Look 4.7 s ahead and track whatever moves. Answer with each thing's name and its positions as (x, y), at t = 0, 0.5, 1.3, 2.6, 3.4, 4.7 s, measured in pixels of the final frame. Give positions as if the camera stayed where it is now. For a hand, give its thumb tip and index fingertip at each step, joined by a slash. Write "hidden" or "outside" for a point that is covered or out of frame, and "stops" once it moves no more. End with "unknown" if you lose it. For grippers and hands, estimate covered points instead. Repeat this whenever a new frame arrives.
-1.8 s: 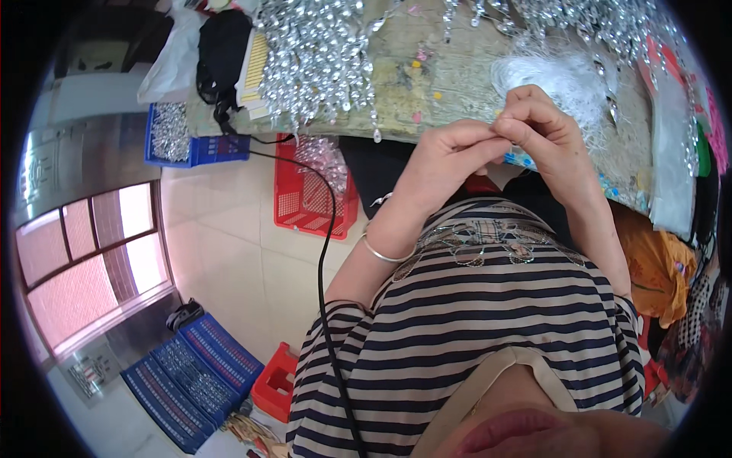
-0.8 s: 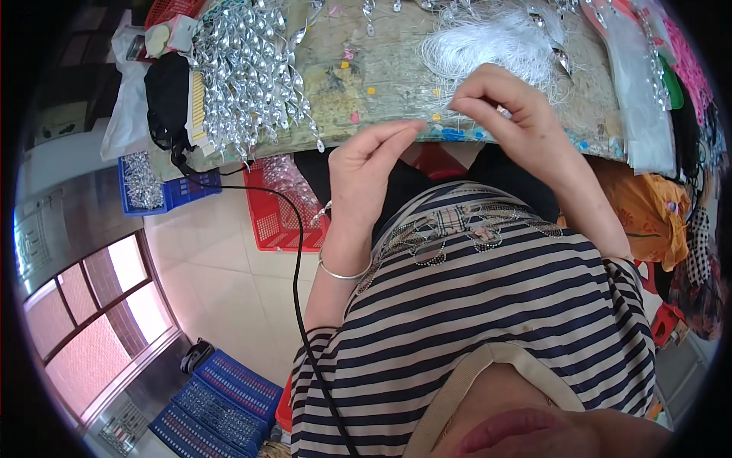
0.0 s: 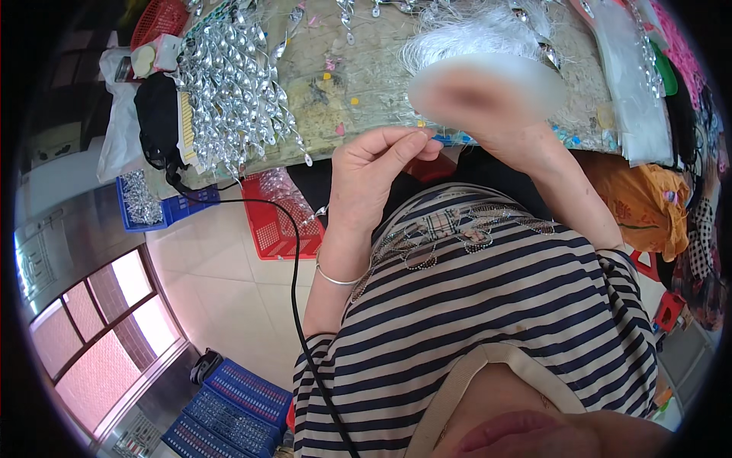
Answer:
silver twisted spiral ornament: (317, 215) (321, 219) (321, 220) (328, 219) stops
thin white string: (428, 128) (427, 149) (421, 129) (413, 131) (421, 140) (419, 139)
left hand: (417, 138)/(426, 132) (430, 162)/(437, 159) (413, 145)/(418, 136) (408, 140)/(415, 134) (418, 148)/(421, 146) (413, 146)/(418, 142)
right hand: (432, 108)/(427, 108) (424, 137)/(424, 140) (447, 114)/(425, 116) (428, 151)/(427, 144) (427, 129)/(425, 130) (431, 142)/(434, 136)

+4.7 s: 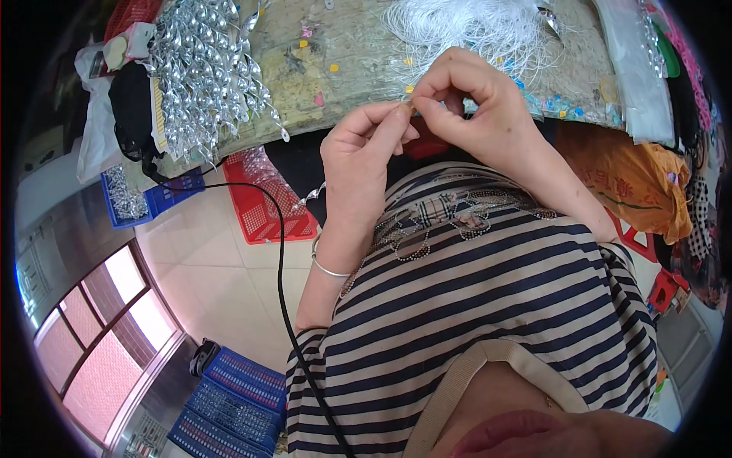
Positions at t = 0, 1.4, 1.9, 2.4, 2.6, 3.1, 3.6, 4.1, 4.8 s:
silver twisted spiral ornament: (310, 197) (284, 212) (376, 144) (185, 73) (195, 77) hidden hidden hidden hidden
silver twisted spiral ornament: hidden outside outside outside outside outside (310, 84) (349, 98) (352, 123)
thin white string: (408, 104) (400, 127) hidden hidden hidden hidden hidden hidden hidden
left hand: (402, 112)/(407, 108) (386, 152)/(393, 149) (368, 181)/(376, 166) (209, 86)/(193, 75) (218, 82)/(196, 70) (246, 88)/(226, 70) (263, 23)/(265, 2) (345, 114)/(360, 103) (354, 137)/(364, 124)
right hand: (423, 107)/(426, 101) outside outside (426, 57)/(415, 58) (372, 25)/(368, 22) outside (379, 147)/(386, 139) (422, 60)/(414, 46) (399, 79)/(395, 66)

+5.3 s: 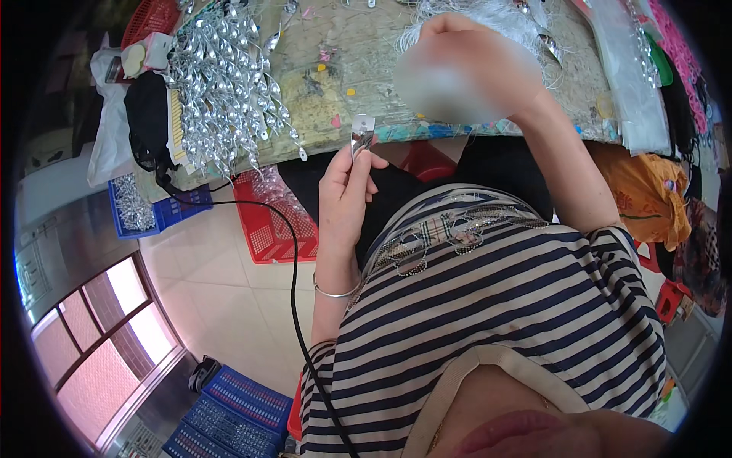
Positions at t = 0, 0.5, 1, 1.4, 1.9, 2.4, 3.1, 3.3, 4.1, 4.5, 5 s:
silver twisted spiral ornament: (361, 140) (368, 128) (360, 124) (382, 110) (385, 109) (391, 110) (408, 119) (413, 122) (367, 177) (375, 192) (322, 242)
thin white string: hidden (400, 126) (394, 131) (405, 111) (402, 104) (404, 103) (408, 111) (415, 111) (410, 141) (424, 133) (414, 131)
left hand: (366, 153)/(375, 139) (395, 132)/(393, 120) (384, 128)/(384, 126) (381, 130)/(381, 101) (385, 133)/(381, 100) (391, 134)/(386, 100) (406, 152)/(404, 111) (407, 158)/(409, 117) (364, 172)/(368, 162) (379, 169)/(383, 158) (402, 148)/(408, 143)
right hand: (428, 51)/(423, 50) (408, 124)/(404, 117) (417, 134)/(410, 135) (424, 111)/(427, 115) (426, 112)/(430, 112) (424, 106)/(428, 106) (422, 109)/(421, 97) (424, 103)/(423, 99) (465, 112)/(462, 106) (479, 97)/(478, 98) (429, 114)/(431, 115)

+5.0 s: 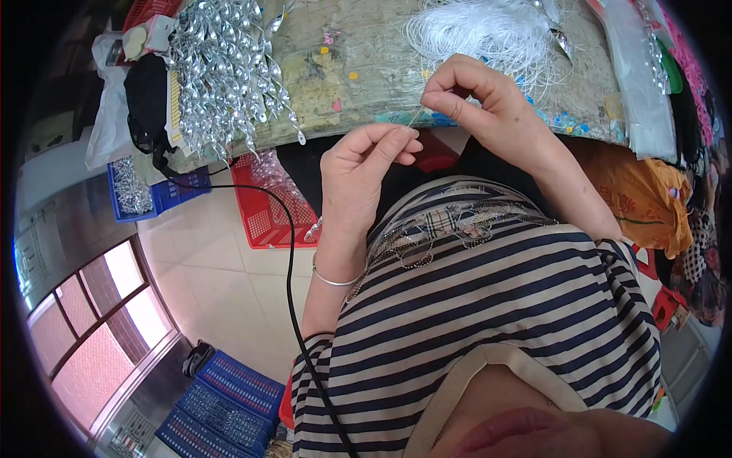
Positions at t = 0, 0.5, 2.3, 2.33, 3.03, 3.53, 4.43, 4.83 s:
thin white string: (416, 117) (416, 121) (428, 141) (428, 141) (426, 127) (430, 133) stops
left hand: (403, 133)/(409, 129) (408, 140)/(417, 135) (432, 152)/(439, 149) (432, 152)/(439, 149) (415, 140)/(420, 133) unknown
right hand: (433, 100)/(434, 100) (430, 101)/(429, 103) (428, 131)/(427, 131) (428, 130)/(427, 130) (445, 114)/(427, 120) (442, 142)/(427, 131) (441, 132)/(433, 132) (443, 132)/(428, 131)

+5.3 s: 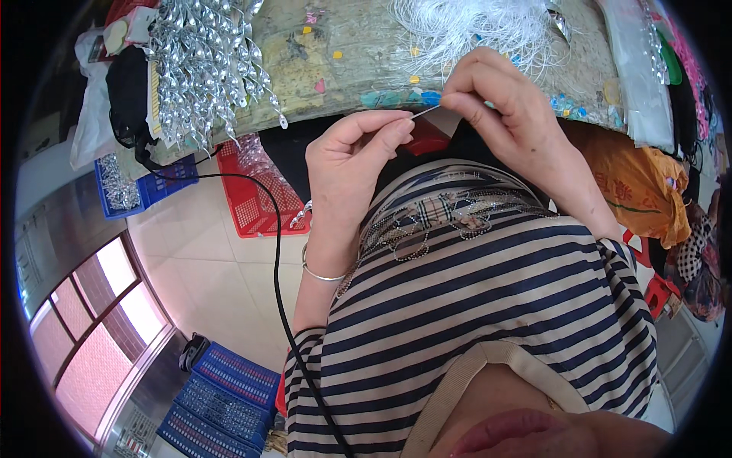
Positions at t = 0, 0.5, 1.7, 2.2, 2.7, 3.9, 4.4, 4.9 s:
thin white string: (426, 111) (413, 106) (407, 107) (404, 107) (409, 106) (421, 109) (419, 111) (417, 113)
right hand: (455, 92)/(456, 92) (440, 106)/(437, 117) (427, 91)/(419, 89) (431, 115)/(425, 103) (427, 114)/(427, 107) (433, 104)/(420, 98) (422, 120)/(413, 115) (430, 103)/(420, 112)

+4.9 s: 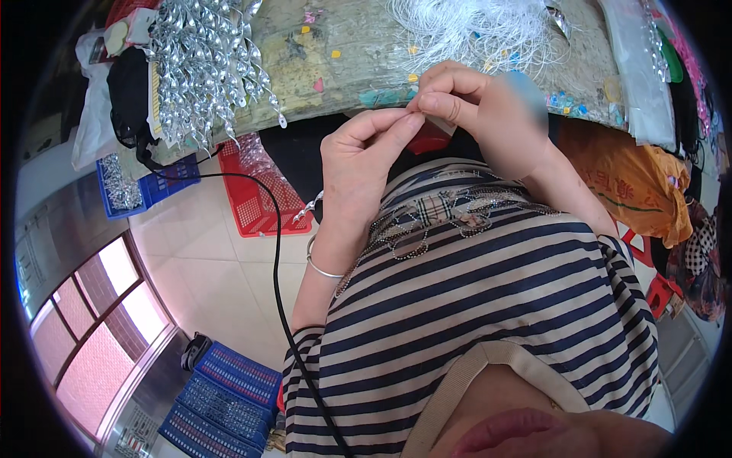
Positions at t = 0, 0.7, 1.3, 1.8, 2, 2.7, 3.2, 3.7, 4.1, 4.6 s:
silver twisted spiral ornament: (309, 207) (293, 209) (369, 145) (163, 63) (167, 59) hidden hidden hidden hidden hidden
silver twisted spiral ornament: (557, 21) (557, 21) (557, 21) (557, 21) (553, 15) (480, 15) (465, 93) (362, 108) (362, 115) (369, 97)
thin white string: (415, 111) (420, 127) hidden hidden hidden hidden hidden hidden hidden hidden
thin white string: hidden hidden hidden hidden hidden hidden hidden hidden outside (403, 74)
left hand: (416, 121)/(415, 109) (398, 152)/(402, 145) (359, 173)/(358, 151) (177, 69)/(160, 50) (173, 70)/(157, 55) (383, 43)/outside (448, 117)/(447, 81) (360, 128)/(364, 105) (360, 132)/(367, 115) (397, 111)/(380, 69)
right hand: (428, 100)/(418, 110) (533, 14)/(520, 26) (530, 8)/(512, 14) (472, 47)/(456, 44) (538, 9)/outside (547, 55)/(536, 47) (498, 57)/(486, 62) outside outside (423, 72)/(424, 75)

